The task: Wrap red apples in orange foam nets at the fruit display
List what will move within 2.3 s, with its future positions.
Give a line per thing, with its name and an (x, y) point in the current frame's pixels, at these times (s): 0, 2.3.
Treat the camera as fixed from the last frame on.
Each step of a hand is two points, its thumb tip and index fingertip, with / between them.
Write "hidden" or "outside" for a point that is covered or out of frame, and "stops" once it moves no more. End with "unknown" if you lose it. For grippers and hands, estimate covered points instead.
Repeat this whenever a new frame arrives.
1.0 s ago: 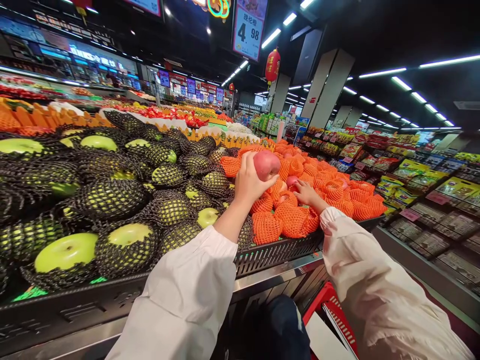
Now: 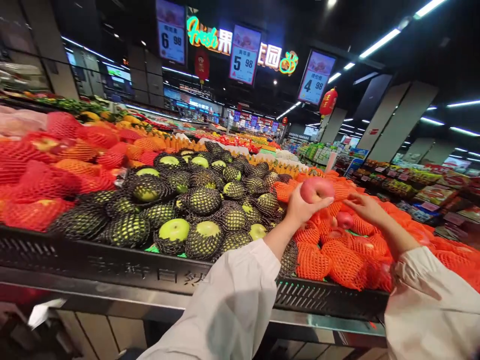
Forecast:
left hand: (333, 198)/(316, 187) (301, 184)/(310, 191)
right hand: (340, 204)/(340, 203) (330, 182)/(320, 185)

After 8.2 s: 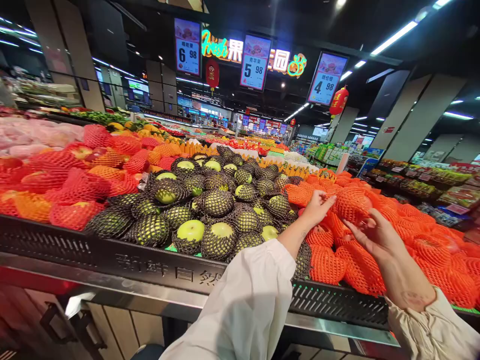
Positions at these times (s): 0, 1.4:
left hand: (335, 197)/(330, 196) (331, 207)/(322, 184)
right hand: (363, 208)/(359, 206) (371, 234)/(386, 219)

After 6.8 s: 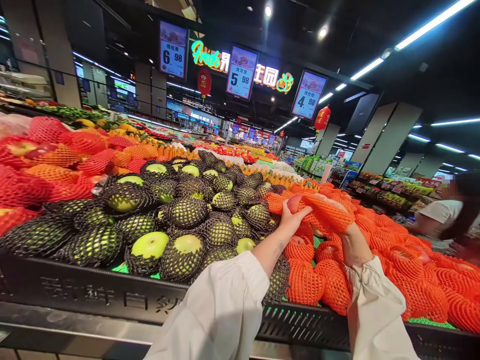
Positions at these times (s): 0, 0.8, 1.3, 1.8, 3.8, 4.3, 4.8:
red apple: (295, 204) (297, 203) (291, 200) (297, 206) (303, 211) (311, 209) (315, 211)
orange foam net: (329, 212) (323, 216) (311, 212) (323, 205) (314, 211) stops
left hand: (311, 207)/(294, 199) (311, 204)/(294, 198) (304, 200)/(286, 196) (308, 205)/(293, 200) (305, 199)/(299, 199) (313, 204)/(302, 209) (316, 201)/(302, 207)
right hand: (318, 203)/(314, 203) (323, 203)/(326, 200) (321, 204)/(321, 199) (318, 206)/(325, 200) (311, 216)/(314, 203) (310, 206)/(309, 199) (316, 207)/(312, 199)

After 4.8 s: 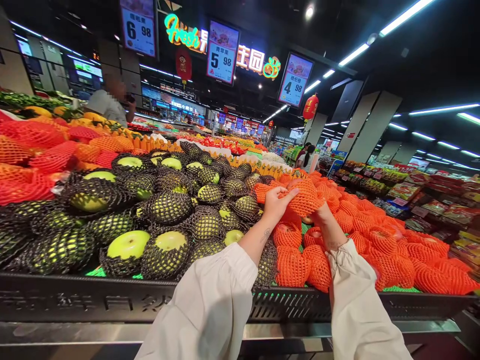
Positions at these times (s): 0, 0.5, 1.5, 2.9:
red apple: (301, 199) (295, 208) (294, 196) hidden
orange foam net: (303, 198) (295, 208) (295, 195) hidden
right hand: (303, 195)/(299, 187) (293, 219)/(288, 194) (310, 192)/(298, 178) unknown

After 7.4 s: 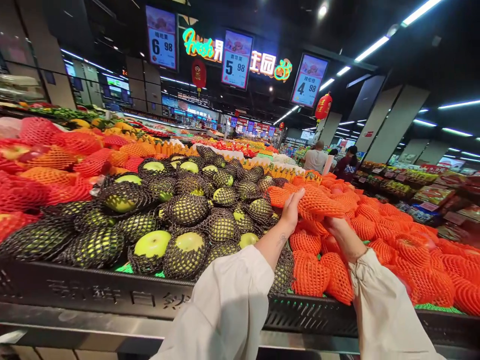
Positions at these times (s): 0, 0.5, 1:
red apple: (303, 203) (305, 208) (311, 212)
orange foam net: (318, 202) (309, 207) (312, 211)
right hand: (316, 197)/(309, 196) (312, 214)/(306, 201) (306, 211)/(305, 199)

